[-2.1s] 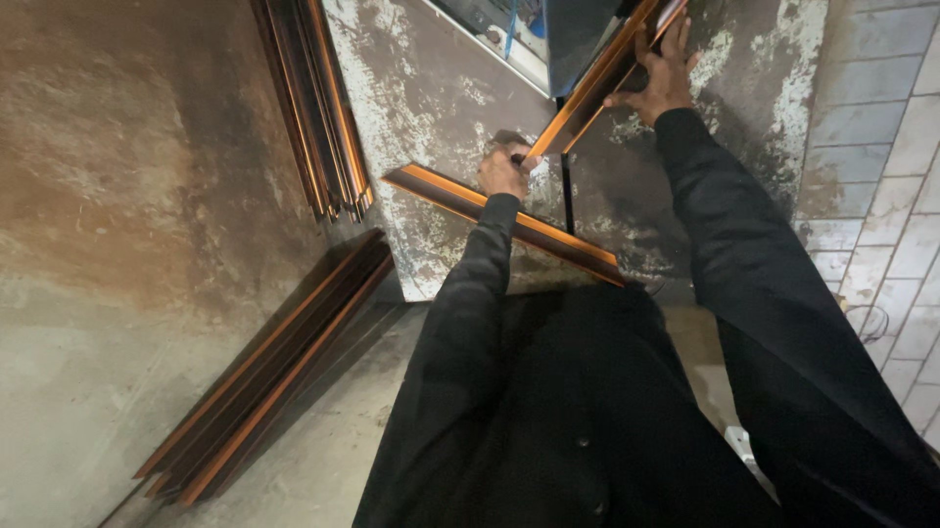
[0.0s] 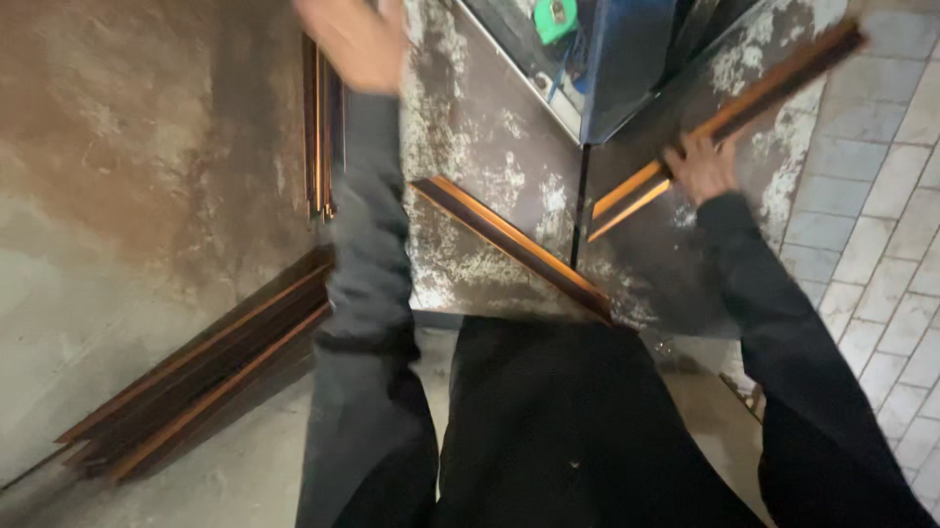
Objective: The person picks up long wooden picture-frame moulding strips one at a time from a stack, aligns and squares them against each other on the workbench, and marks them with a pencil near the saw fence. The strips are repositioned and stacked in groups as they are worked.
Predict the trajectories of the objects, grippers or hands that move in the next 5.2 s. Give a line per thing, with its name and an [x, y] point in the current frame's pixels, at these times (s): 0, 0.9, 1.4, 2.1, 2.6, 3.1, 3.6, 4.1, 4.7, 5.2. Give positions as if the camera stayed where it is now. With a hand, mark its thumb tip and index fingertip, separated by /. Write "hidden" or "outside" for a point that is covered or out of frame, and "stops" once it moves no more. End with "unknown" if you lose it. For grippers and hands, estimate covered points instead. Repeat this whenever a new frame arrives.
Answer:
brown and orange moulding strip: [727, 125] [556, 176] [534, 125] [503, 90] [501, 79] [495, 77] [497, 79] [497, 69] outside [493, 23]
right hand: [668, 172]/[659, 143] [624, 242]/[647, 213] [625, 218]/[631, 211] [595, 187]/[598, 181] [591, 183]/[596, 178] [593, 184]/[597, 180] [592, 185]/[597, 181] [674, 226]/[678, 229] [790, 250]/[789, 257] [770, 290]/[769, 295]

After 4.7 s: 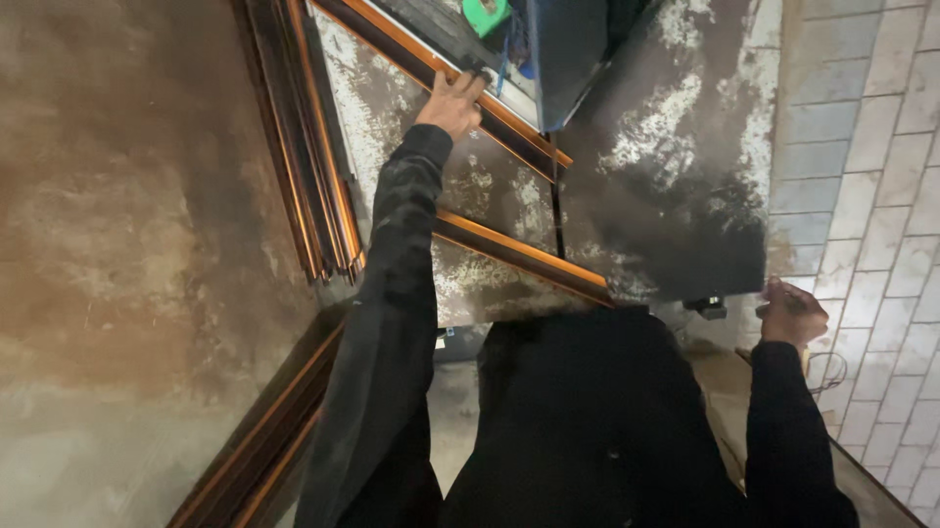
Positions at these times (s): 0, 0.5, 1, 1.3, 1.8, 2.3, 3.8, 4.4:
brown and orange moulding strip: [435, 73] [445, 131] [464, 218] [474, 227] [597, 507] outside [545, 423] [469, 408]
small moulding offcut: [564, 160] [564, 160] [564, 160] [564, 160] [564, 160] [564, 160] [564, 160] [564, 238]
left hand: [470, 113]/[470, 110] [482, 163]/[482, 156] [499, 248]/[501, 229] [509, 251]/[522, 234] [547, 474]/[555, 440] outside [492, 477]/[467, 453] [447, 496]/[420, 487]
right hand: [775, 279]/[775, 284] [763, 319]/[763, 322] [717, 347]/[728, 344] [651, 346]/[669, 327] outside outside [674, 369]/[662, 359] [557, 249]/[564, 232]

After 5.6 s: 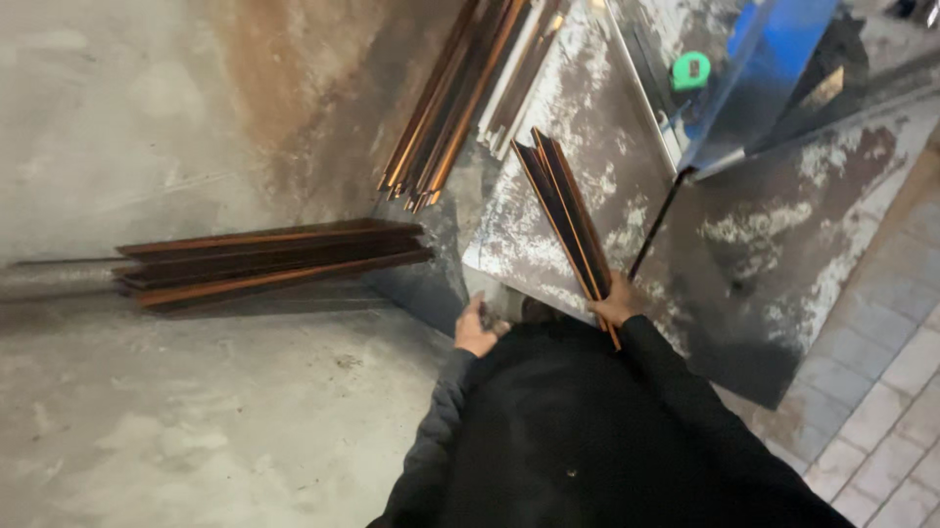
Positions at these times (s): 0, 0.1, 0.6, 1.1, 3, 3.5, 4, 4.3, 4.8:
brown and orange moulding strip: [561, 230] [547, 223] [445, 190] [475, 113] hidden hidden hidden hidden hidden
brown and orange moulding strip: [576, 223] [560, 215] [435, 162] [444, 27] hidden hidden hidden hidden hidden
brown and orange moulding strip: hidden hidden hidden hidden hidden [515, 116] [508, 104] [481, 66] outside
left hand: [508, 326]/[483, 291] [533, 328]/[505, 289] [487, 285]/[466, 259] [475, 163]/[471, 146] [517, 130]/[505, 119] [508, 125]/[500, 116] [496, 127]/[495, 129] [462, 146]/[474, 153] [462, 176]/[472, 163]
right hand: [581, 299]/[597, 269] [562, 286]/[571, 262] [460, 262]/[475, 233] [506, 136]/[521, 137] unknown

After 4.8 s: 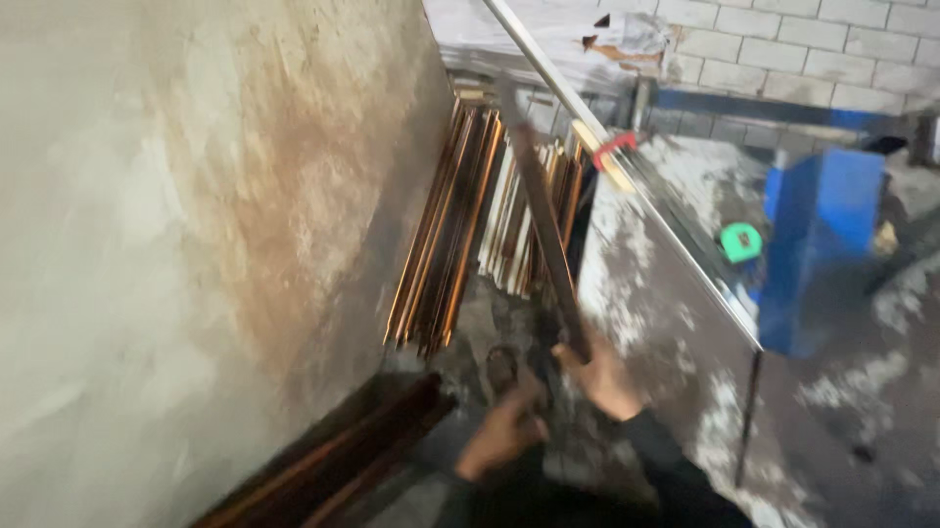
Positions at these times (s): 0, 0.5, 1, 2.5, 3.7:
brown and orange moulding strip: [545, 227] [796, 442] [813, 452] [795, 350] [791, 355]
left hand: [542, 422]/[535, 385] [567, 439]/[549, 398] [613, 502]/[610, 483] [739, 385]/[723, 374] [727, 387]/[718, 374]
right hand: [562, 348]/[575, 311] [831, 463]/[815, 416] [853, 450]/[905, 438] [776, 367]/[814, 317] [770, 363]/[822, 314]

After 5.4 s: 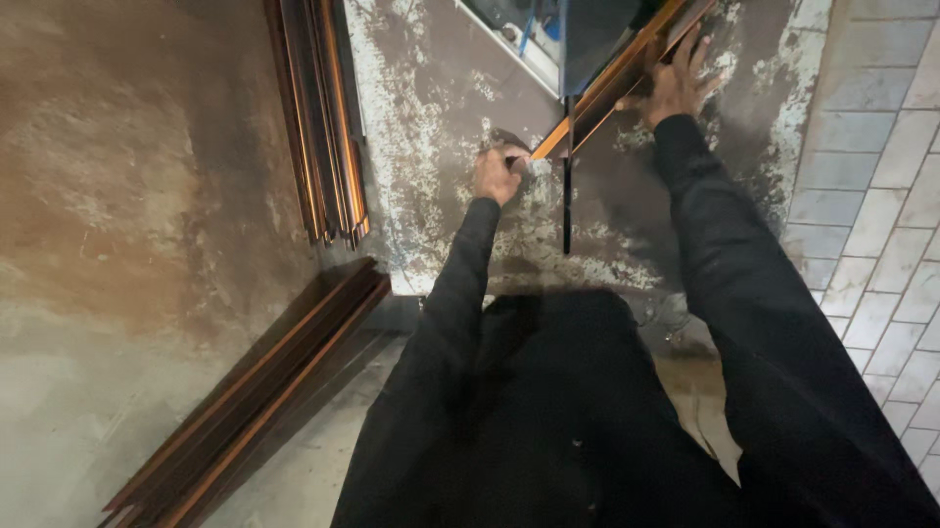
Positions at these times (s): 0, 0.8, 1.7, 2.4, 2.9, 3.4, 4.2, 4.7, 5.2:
brown and orange moulding strip: [624, 70] [687, 172] [769, 356] [658, 333] [637, 327] [517, 223] [490, 151] [482, 143] [481, 142]
right hand: [607, 106]/[641, 41] [673, 173]/[658, 145] [736, 390]/[783, 373] [632, 311]/[648, 283] [588, 325]/[591, 294] [606, 280]/[629, 245] [612, 233]/[606, 230] [595, 229]/[599, 228] [595, 227]/[598, 223]

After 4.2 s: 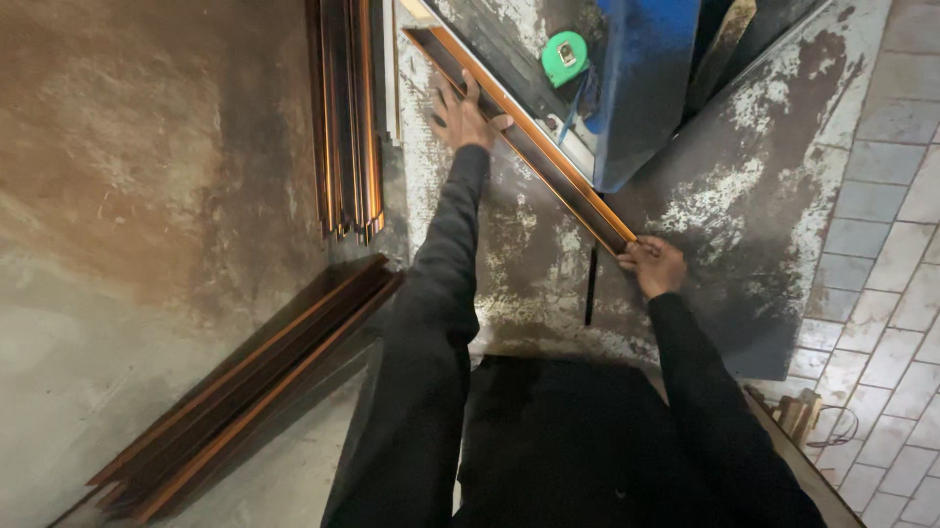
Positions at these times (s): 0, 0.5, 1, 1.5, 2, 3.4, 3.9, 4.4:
brown and orange moulding strip: [521, 142] [514, 133] [512, 133] [510, 88] [503, 35] [474, 233] [383, 224] [383, 148]
left hand: [514, 122]/[464, 60] [514, 111]/[461, 47] [561, 174]/[511, 107] [562, 134]/[512, 70] [562, 89]/[510, 21] [177, 221]/[168, 214] [409, 313]/[408, 294] [384, 203]/[381, 189]
right hand: [640, 235]/[633, 232] [622, 231]/[625, 230] [622, 229]/[625, 225] [627, 192]/[629, 188] [661, 150]/[665, 145] [487, 297]/[502, 250] [399, 269]/[404, 255] [417, 173]/[431, 169]

